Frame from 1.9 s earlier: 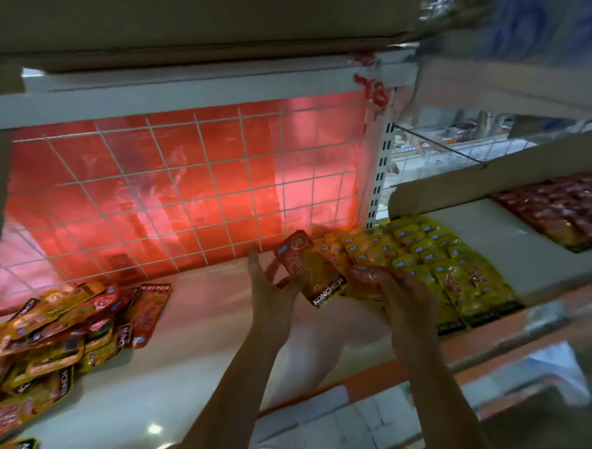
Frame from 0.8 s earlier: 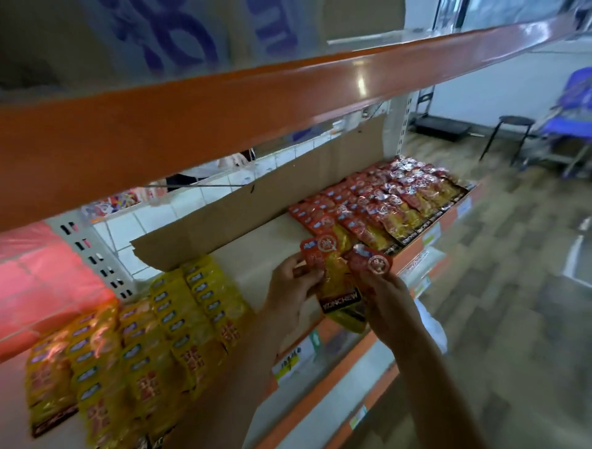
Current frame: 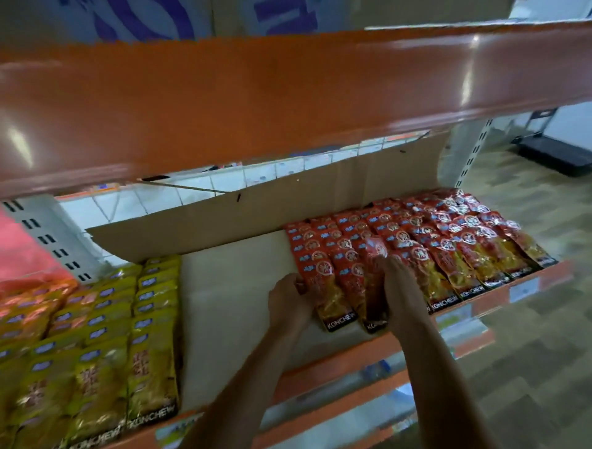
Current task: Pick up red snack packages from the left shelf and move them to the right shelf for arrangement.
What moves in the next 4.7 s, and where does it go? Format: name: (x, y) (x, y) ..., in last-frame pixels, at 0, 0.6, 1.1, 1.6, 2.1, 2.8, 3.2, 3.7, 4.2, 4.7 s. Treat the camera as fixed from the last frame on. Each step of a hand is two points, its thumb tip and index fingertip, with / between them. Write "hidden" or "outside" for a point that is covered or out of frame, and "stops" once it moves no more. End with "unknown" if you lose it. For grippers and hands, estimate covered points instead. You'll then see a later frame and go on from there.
red snack packet: (375, 278) (358, 283) (341, 309) (340, 311) (329, 318) stops
left hand: (319, 283)/(313, 281) (319, 275)/(301, 268) (328, 297)/(314, 287) (323, 293)/(302, 287) (183, 341)/(176, 329) outside outside outside outside outside
right hand: (377, 256)/(365, 265) (366, 273)/(362, 276) (347, 282)/(341, 272) (341, 284)/(335, 271) (206, 333)/(201, 313) outside outside outside outside outside

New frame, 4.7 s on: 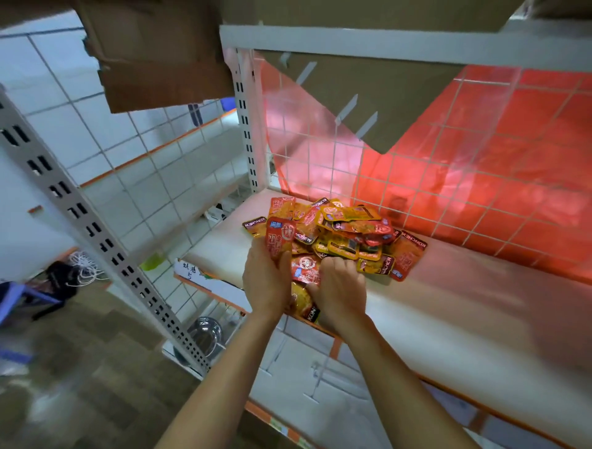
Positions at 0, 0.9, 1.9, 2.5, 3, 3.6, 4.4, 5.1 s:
red snack packet: (279, 241) (443, 298) outside outside outside outside hidden hidden
red snack packet: (309, 271) (462, 314) outside outside outside outside outside outside
left hand: (286, 250)/(268, 244) (448, 297)/(439, 285) outside outside outside outside outside outside
right hand: (305, 279)/(321, 267) (486, 290)/(482, 277) outside outside outside outside outside outside

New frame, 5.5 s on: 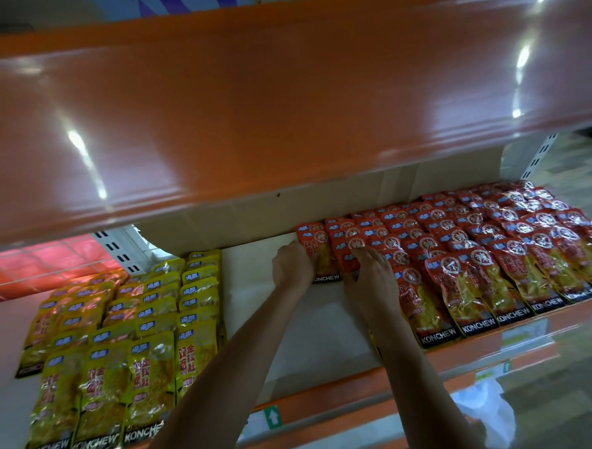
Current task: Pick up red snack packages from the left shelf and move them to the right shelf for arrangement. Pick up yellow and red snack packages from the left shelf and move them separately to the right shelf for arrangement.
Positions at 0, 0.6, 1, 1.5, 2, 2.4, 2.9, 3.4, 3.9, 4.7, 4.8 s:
yellow snack packet: hidden hidden hidden hidden outside outside outside outside outside (31, 358) (32, 357)
red snack packet: outside outside outside outside outside outside outside outside (6, 327) (105, 314) (108, 315)
left hand: (315, 249)/(300, 250) (242, 273)/(235, 255) (97, 318)/(83, 298) outside outside outside outside outside outside (21, 367)/(21, 362) (23, 365)/(21, 363)
right hand: (350, 269)/(355, 244) (254, 286)/(253, 258) (110, 339)/(107, 313) outside outside outside outside outside outside (83, 330)/(88, 286) (86, 333)/(92, 288)

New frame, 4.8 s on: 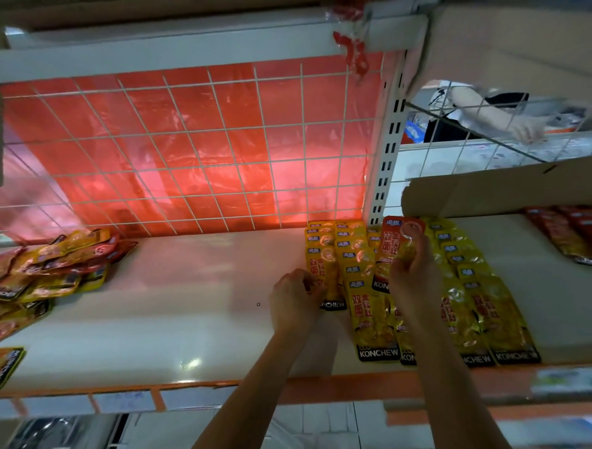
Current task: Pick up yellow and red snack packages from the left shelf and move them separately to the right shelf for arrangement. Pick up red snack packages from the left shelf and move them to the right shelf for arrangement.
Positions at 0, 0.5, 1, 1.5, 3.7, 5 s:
red snack packet: (394, 255) (433, 253) (568, 252) outside hidden hidden
left hand: (322, 282)/(314, 281) (370, 263)/(363, 258) (551, 252)/(530, 227) outside/(569, 229) (144, 277)/(129, 263) (64, 266)/(104, 266)
right hand: (403, 264)/(405, 226) (436, 257)/(452, 221) (562, 254)/(560, 229) outside (165, 274)/(166, 250) (92, 266)/(92, 269)

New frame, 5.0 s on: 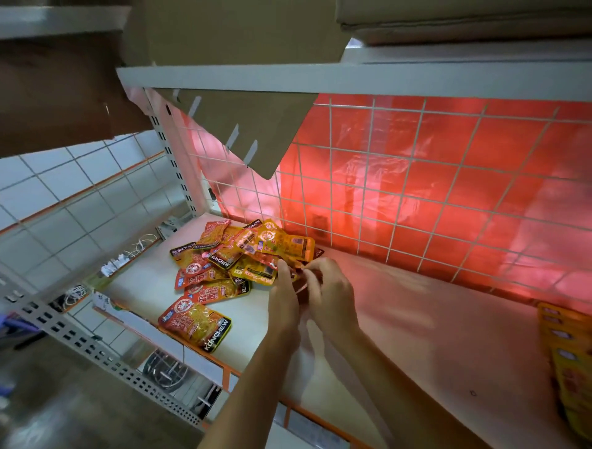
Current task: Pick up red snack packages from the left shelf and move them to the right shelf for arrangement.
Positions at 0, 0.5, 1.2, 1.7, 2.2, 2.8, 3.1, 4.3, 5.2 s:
red snack packet: (289, 273) (370, 295) (551, 388) outside outside outside outside hidden hidden
red snack packet: (302, 278) (415, 308) outside outside hidden hidden hidden hidden hidden
left hand: (282, 262)/(307, 271) (386, 306)/(366, 285) (529, 398)/(578, 400) outside outside outside outside outside outside
right hand: (308, 272)/(305, 274) (396, 315)/(396, 296) outside outside outside unknown

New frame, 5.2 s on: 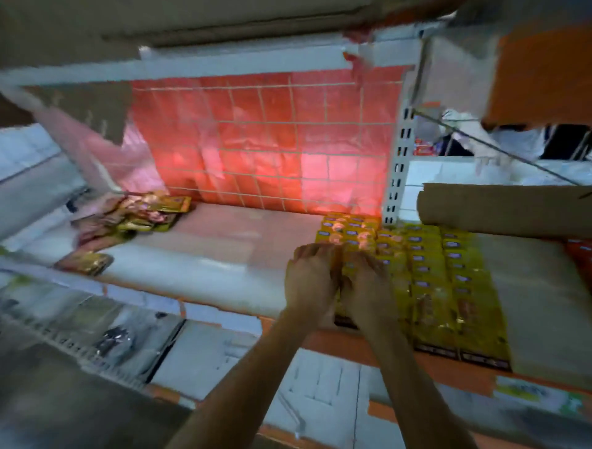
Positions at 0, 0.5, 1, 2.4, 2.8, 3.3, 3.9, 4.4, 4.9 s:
red snack packet: (84, 263) (84, 263) (89, 262) (145, 262) (246, 253) (458, 275) outside outside outside
red snack packet: (100, 243) (100, 243) (100, 243) (193, 261) (292, 257) (492, 282) outside outside outside
left hand: (339, 264)/(336, 257) (176, 263)/(163, 248) (102, 256)/(65, 250) (152, 263)/(147, 258) (253, 259)/(254, 247) (447, 271)/(450, 281) outside outside outside
right hand: (346, 280)/(343, 258) (184, 276)/(189, 252) (102, 245)/(100, 233) (190, 262)/(200, 252) (289, 260)/(298, 254) (505, 289)/(506, 276) outside outside outside

